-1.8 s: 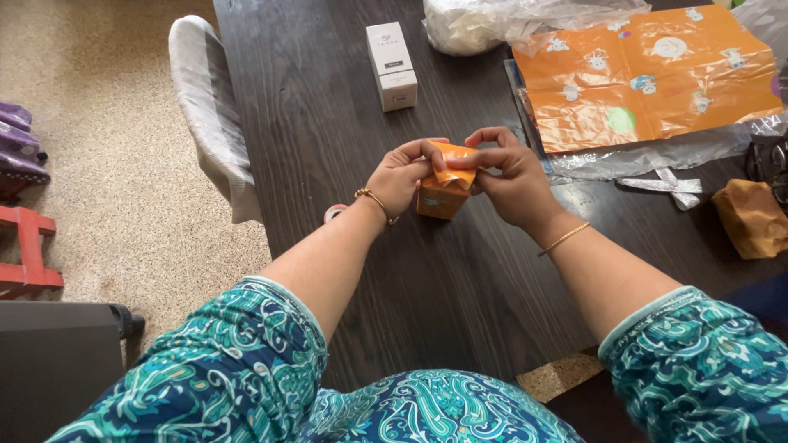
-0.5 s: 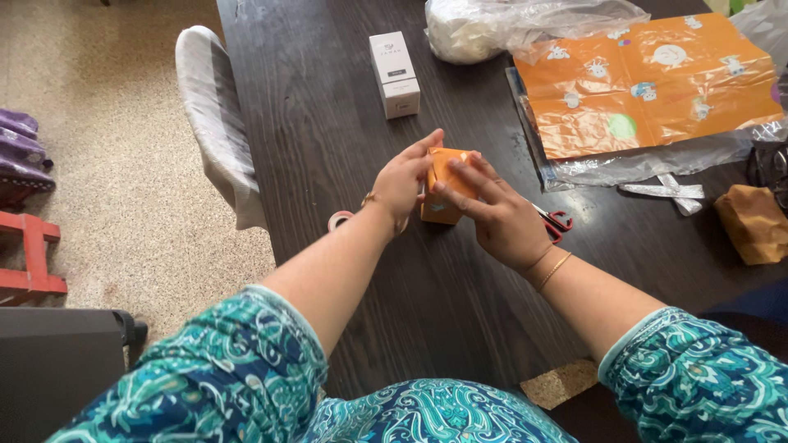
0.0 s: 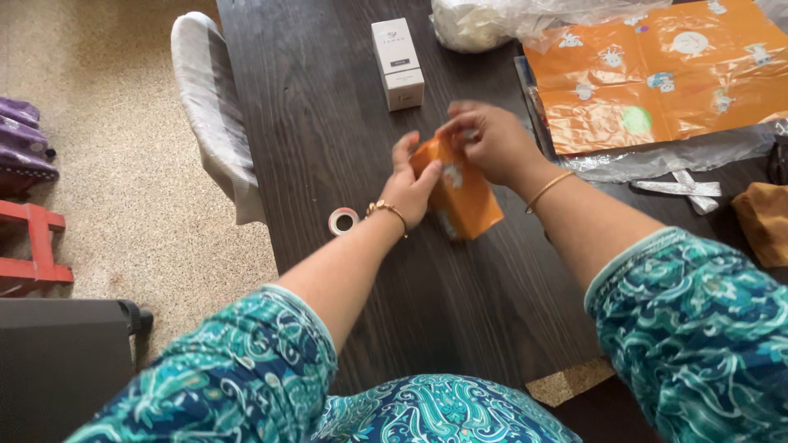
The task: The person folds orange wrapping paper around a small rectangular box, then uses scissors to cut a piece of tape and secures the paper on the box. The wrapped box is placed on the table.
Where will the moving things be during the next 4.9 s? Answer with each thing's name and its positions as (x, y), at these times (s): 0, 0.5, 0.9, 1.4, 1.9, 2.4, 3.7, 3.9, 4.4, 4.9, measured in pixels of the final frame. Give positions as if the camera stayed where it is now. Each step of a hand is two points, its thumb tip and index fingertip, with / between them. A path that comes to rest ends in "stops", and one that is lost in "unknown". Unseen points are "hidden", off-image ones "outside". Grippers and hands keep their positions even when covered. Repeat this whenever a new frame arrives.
box wrapped in orange paper: (458, 187) (448, 224) (445, 225) (445, 235) stops
left hand: (438, 162)/(410, 128) (432, 194)/(427, 168) (429, 193)/(429, 165) (433, 171)/(437, 168) (415, 176)/(421, 170) (431, 170)/(427, 172) (449, 201)/(436, 188) (444, 198)/(435, 186) (444, 193)/(436, 183) (413, 177)/(394, 150)
right hand: (456, 143)/(440, 133) (460, 191)/(456, 161) (460, 176)/(448, 166) (451, 171)/(447, 167) (453, 170)/(444, 168) (449, 168)/(448, 160) (457, 183)/(449, 186) (455, 203)/(449, 189) (456, 197)/(460, 167) (460, 194)/(458, 167)

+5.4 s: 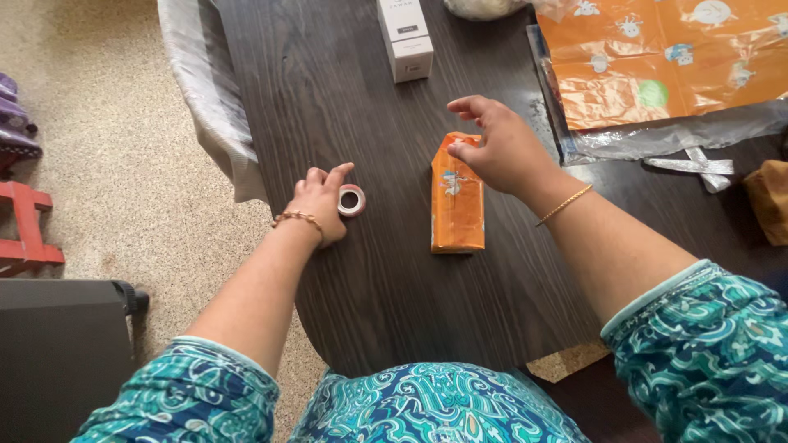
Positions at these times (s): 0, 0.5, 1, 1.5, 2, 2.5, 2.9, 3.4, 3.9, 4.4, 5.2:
small roll of clear tape: (348, 199) (350, 164) (388, 95) (411, 84) (422, 93) (455, 84) (453, 99) (451, 115) (473, 161) (453, 140) (420, 135)
red-handled scissors: hidden (581, 193) (581, 193) (581, 193) (581, 193) (581, 193) (581, 193) (581, 193) (581, 193) (549, 194) (526, 146)
left hand: (336, 228)/(348, 161) (363, 156)/(344, 164) (371, 66)/(394, 115) (406, 58)/(410, 108) (414, 54)/(421, 93) (486, 86)/(460, 82) (492, 81)/(483, 99) (474, 118)/(460, 111) (505, 144)/(517, 98) (474, 118)/(474, 58) (444, 113)/(456, 59)
right hand: (453, 147)/(454, 109) (443, 156)/(443, 128) (428, 134)/(414, 91) (414, 113)/(408, 90) (434, 86)/(437, 83) (497, 37)/(493, 39) (509, 49)/(509, 51) (514, 54)/(507, 61) (539, 77)/(545, 45) (552, 215)/(570, 210) (529, 166)/(532, 185)

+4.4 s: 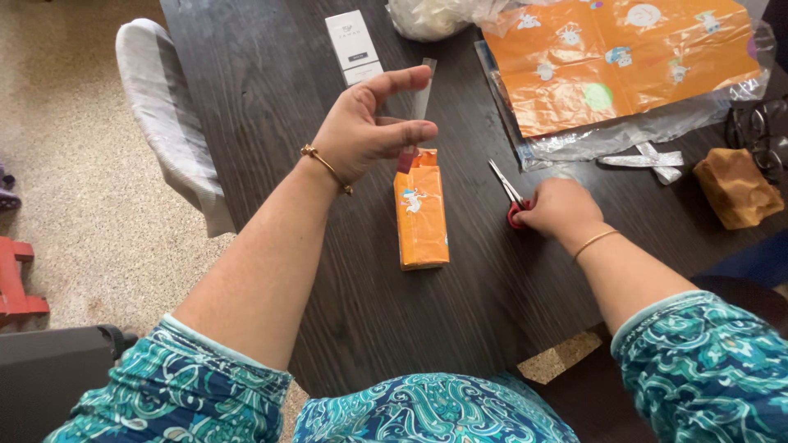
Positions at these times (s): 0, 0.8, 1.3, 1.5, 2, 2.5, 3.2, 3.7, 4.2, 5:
box wrapped in orange paper: (421, 215) (421, 215) (421, 215) (421, 215) (421, 215) (421, 215) (421, 215) (420, 219) (416, 223) (410, 228)
small roll of clear tape: (408, 158) (375, 156) (378, 171) (377, 175) (378, 181) (385, 183) hidden hidden (330, 205) (330, 205)
red-handled scissors: (513, 199) (472, 161) (464, 167) (467, 168) (521, 195) (508, 214) stops
piece of clear tape: hidden hidden hidden (424, 106) (423, 99) (449, 96) hidden hidden hidden hidden
left hand: (429, 135)/(425, 77) (399, 132)/(407, 80) (402, 153)/(418, 100) (403, 158)/(420, 104) (407, 168)/(411, 69) (423, 174)/(429, 39) (355, 211)/(383, 119) (423, 192)/(380, 137) (427, 197)/(397, 153) (431, 196)/(421, 179)
right hand: (522, 218)/(539, 212) (486, 176)/(492, 193) (479, 173)/(499, 202) (477, 181)/(497, 202) (523, 221)/(545, 222) (471, 86)/(464, 103) (477, 125)/(478, 134) (463, 159)/(470, 146) (426, 153)/(442, 130) (438, 167)/(438, 140)

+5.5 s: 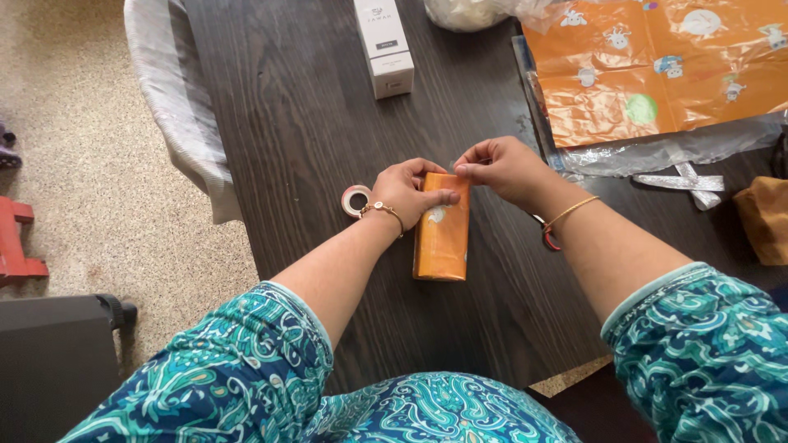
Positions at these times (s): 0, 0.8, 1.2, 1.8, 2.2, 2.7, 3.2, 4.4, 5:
box wrapped in orange paper: (442, 226) (443, 227) (442, 227) (444, 227) (444, 226) (469, 198) (463, 196) (454, 187) (446, 181)
left hand: (457, 199)/(445, 179) (458, 202)/(442, 179) (457, 204)/(440, 178) (460, 202)/(448, 160) (454, 195)/(445, 171) (425, 170)/(392, 156) (427, 184)/(415, 161) (379, 159)/(396, 165) (370, 160)/(390, 176)
right hand: (460, 171)/(459, 173) (454, 170)/(464, 172) (452, 168)/(462, 171) (464, 160)/(472, 179) (413, 289)/(484, 220) (510, 230)/(568, 166) (481, 211)/(492, 192) (508, 202)/(507, 179) (495, 197)/(493, 193)

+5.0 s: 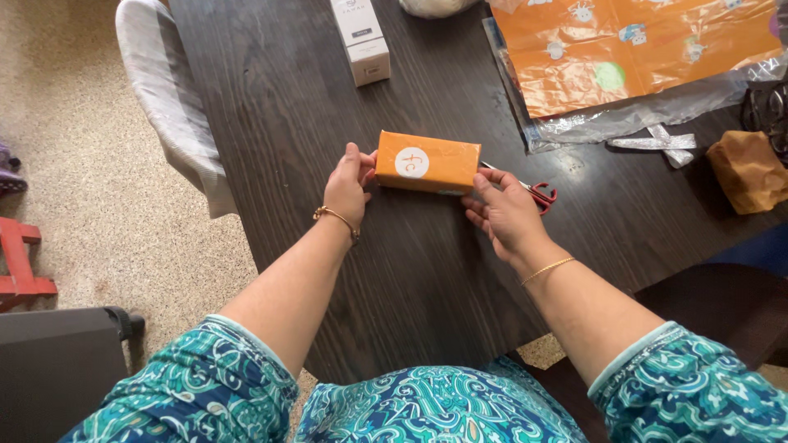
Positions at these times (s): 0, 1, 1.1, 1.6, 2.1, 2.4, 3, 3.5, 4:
box wrapped in orange paper: (427, 164) (401, 165) (402, 164) (410, 180) (414, 212) (416, 183) (428, 177) stops
silver ribbon: (661, 143) (661, 143) (661, 143) (661, 143) (661, 143) (661, 143) (636, 154) (638, 154) (644, 129)
left hand: (350, 148)/(373, 164) (335, 137)/(336, 133) (332, 132)/(336, 125) (387, 121)/(389, 121) (430, 150)/(397, 120) (469, 229)/(453, 164) (472, 195)/(459, 143) (407, 126)/(394, 106) (422, 123)/(409, 98)
right hand: (479, 177)/(477, 173) (439, 210)/(473, 143) (438, 215)/(475, 138) (449, 195)/(429, 200) (442, 221)/(437, 227) (592, 139)/(595, 141) (610, 177)/(626, 166) (615, 174)/(660, 163) (628, 140)/(650, 132)

